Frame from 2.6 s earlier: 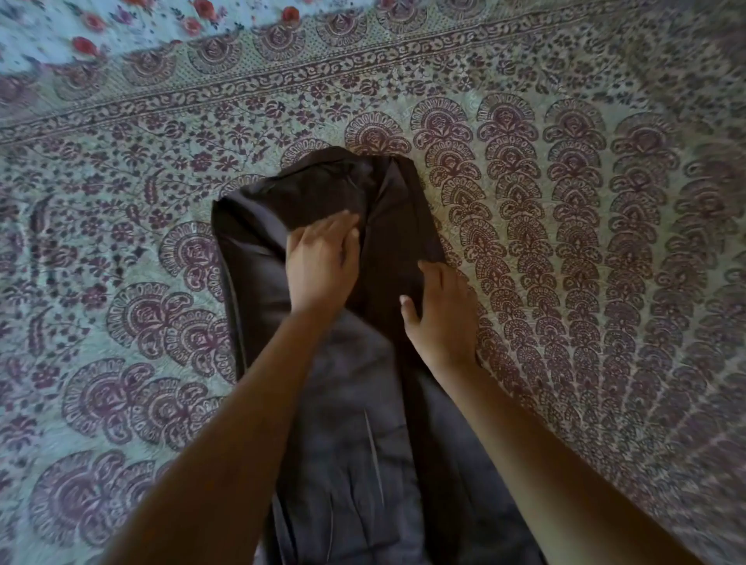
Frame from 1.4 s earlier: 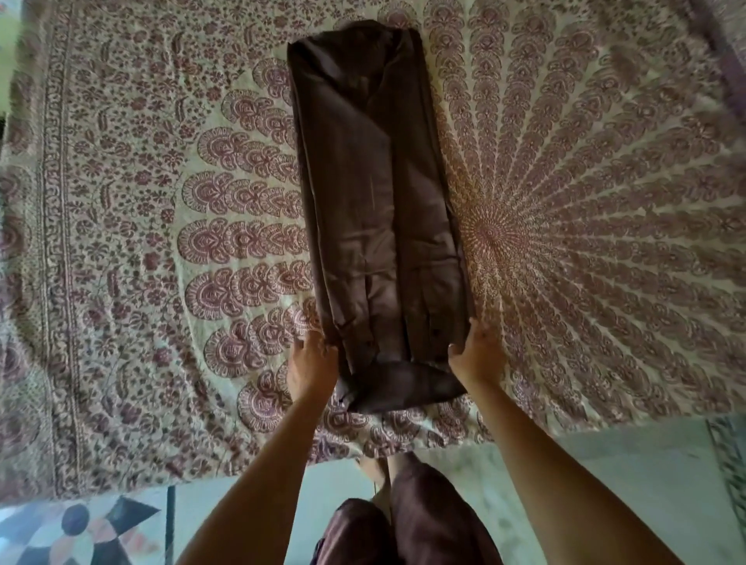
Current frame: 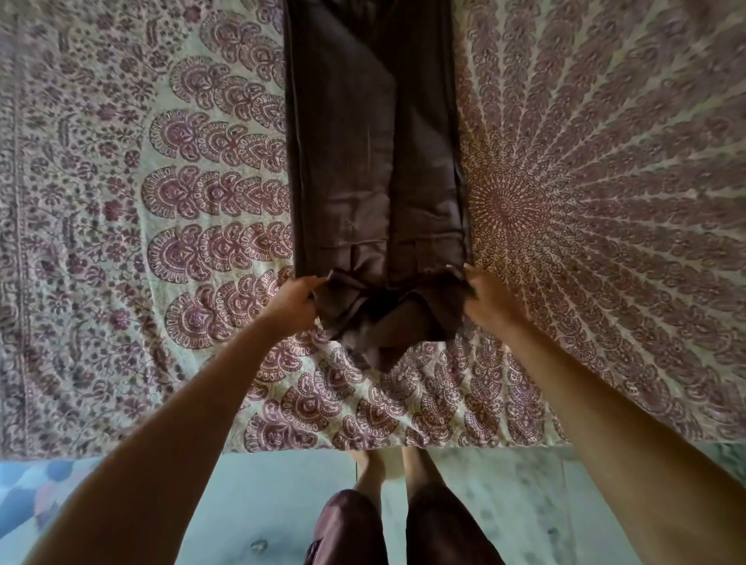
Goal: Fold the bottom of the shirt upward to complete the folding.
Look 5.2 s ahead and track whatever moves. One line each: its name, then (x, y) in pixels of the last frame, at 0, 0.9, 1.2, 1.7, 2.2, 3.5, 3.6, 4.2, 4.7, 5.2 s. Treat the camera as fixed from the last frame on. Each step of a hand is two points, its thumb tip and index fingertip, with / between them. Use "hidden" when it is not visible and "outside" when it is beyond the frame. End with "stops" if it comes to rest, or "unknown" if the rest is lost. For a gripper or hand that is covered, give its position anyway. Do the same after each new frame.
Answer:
dark brown collared shirt: (379, 175) (375, 124) (374, 119) (374, 101) (369, 91) (367, 20) (367, 20) (365, 13) stops
left hand: (321, 296)/(338, 285) (294, 133)/(296, 152) (295, 144)/(275, 141) (281, 222)/(334, 176) (298, 220)/(332, 187) outside outside outside (310, 19)/(293, 1) outside/(297, 11)
right hand: (455, 291)/(435, 287) (445, 129)/(455, 137) (447, 138)/(466, 136) (479, 185)/(421, 168) (449, 191)/(424, 156) outside outside outside (415, 14)/outside (422, 4)/outside

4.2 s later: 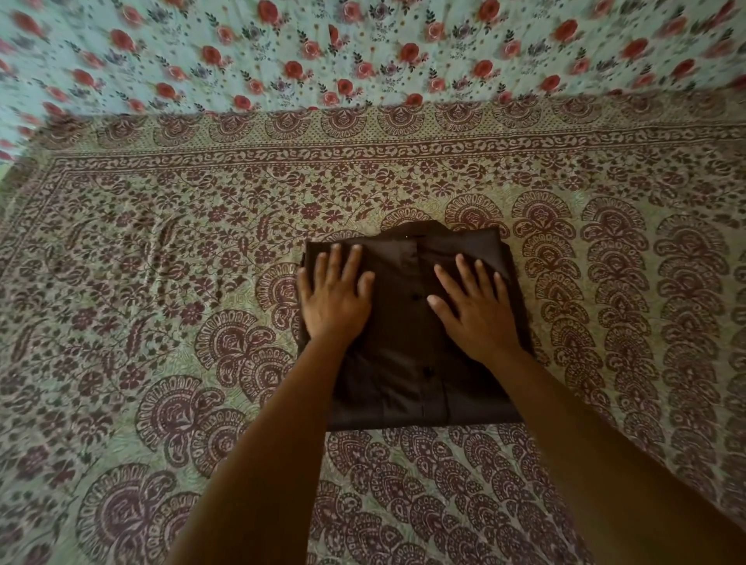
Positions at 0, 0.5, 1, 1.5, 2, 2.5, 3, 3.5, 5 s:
dark brown collared shirt: (414, 326) (414, 326) (416, 326) (372, 378) (463, 469) outside outside outside hidden
left hand: (367, 273)/(355, 246) (337, 333)/(318, 301) (340, 310)/(322, 310) (330, 296)/(333, 211) (289, 420)/(321, 409) (256, 477)/(313, 458) (308, 541)/(310, 518) outside unknown
right hand: (433, 299)/(439, 263) (480, 328)/(504, 291) (490, 321)/(497, 304) (458, 337)/(461, 323) (492, 384)/(465, 384) (639, 451)/(635, 533) outside/(573, 551) outside unknown

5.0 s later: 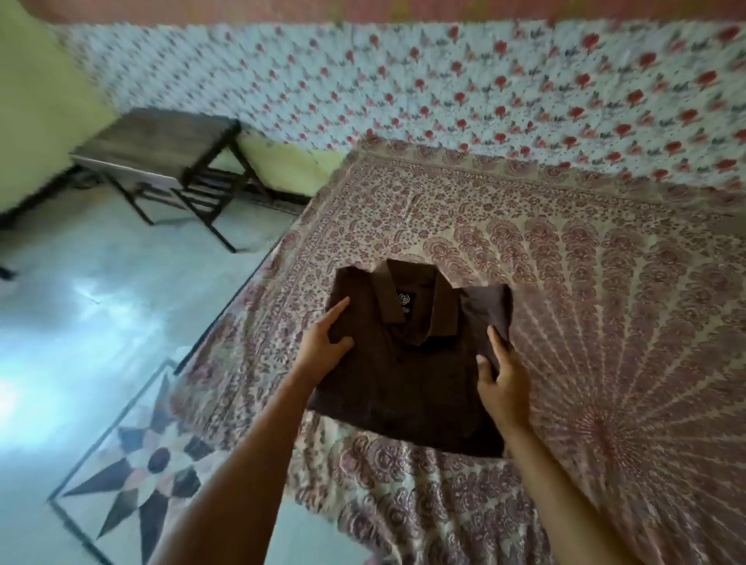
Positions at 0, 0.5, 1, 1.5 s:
dark brown collared shirt: (411, 359) (211, 384) (213, 372) (236, 384)
left hand: (351, 343)/(348, 296) (145, 383)/(147, 330) (176, 359)/(195, 321) (195, 382)/(204, 350)
right hand: (479, 358)/(490, 327) (270, 377)/(281, 333) (242, 392)/(270, 357) (266, 409)/(289, 384)

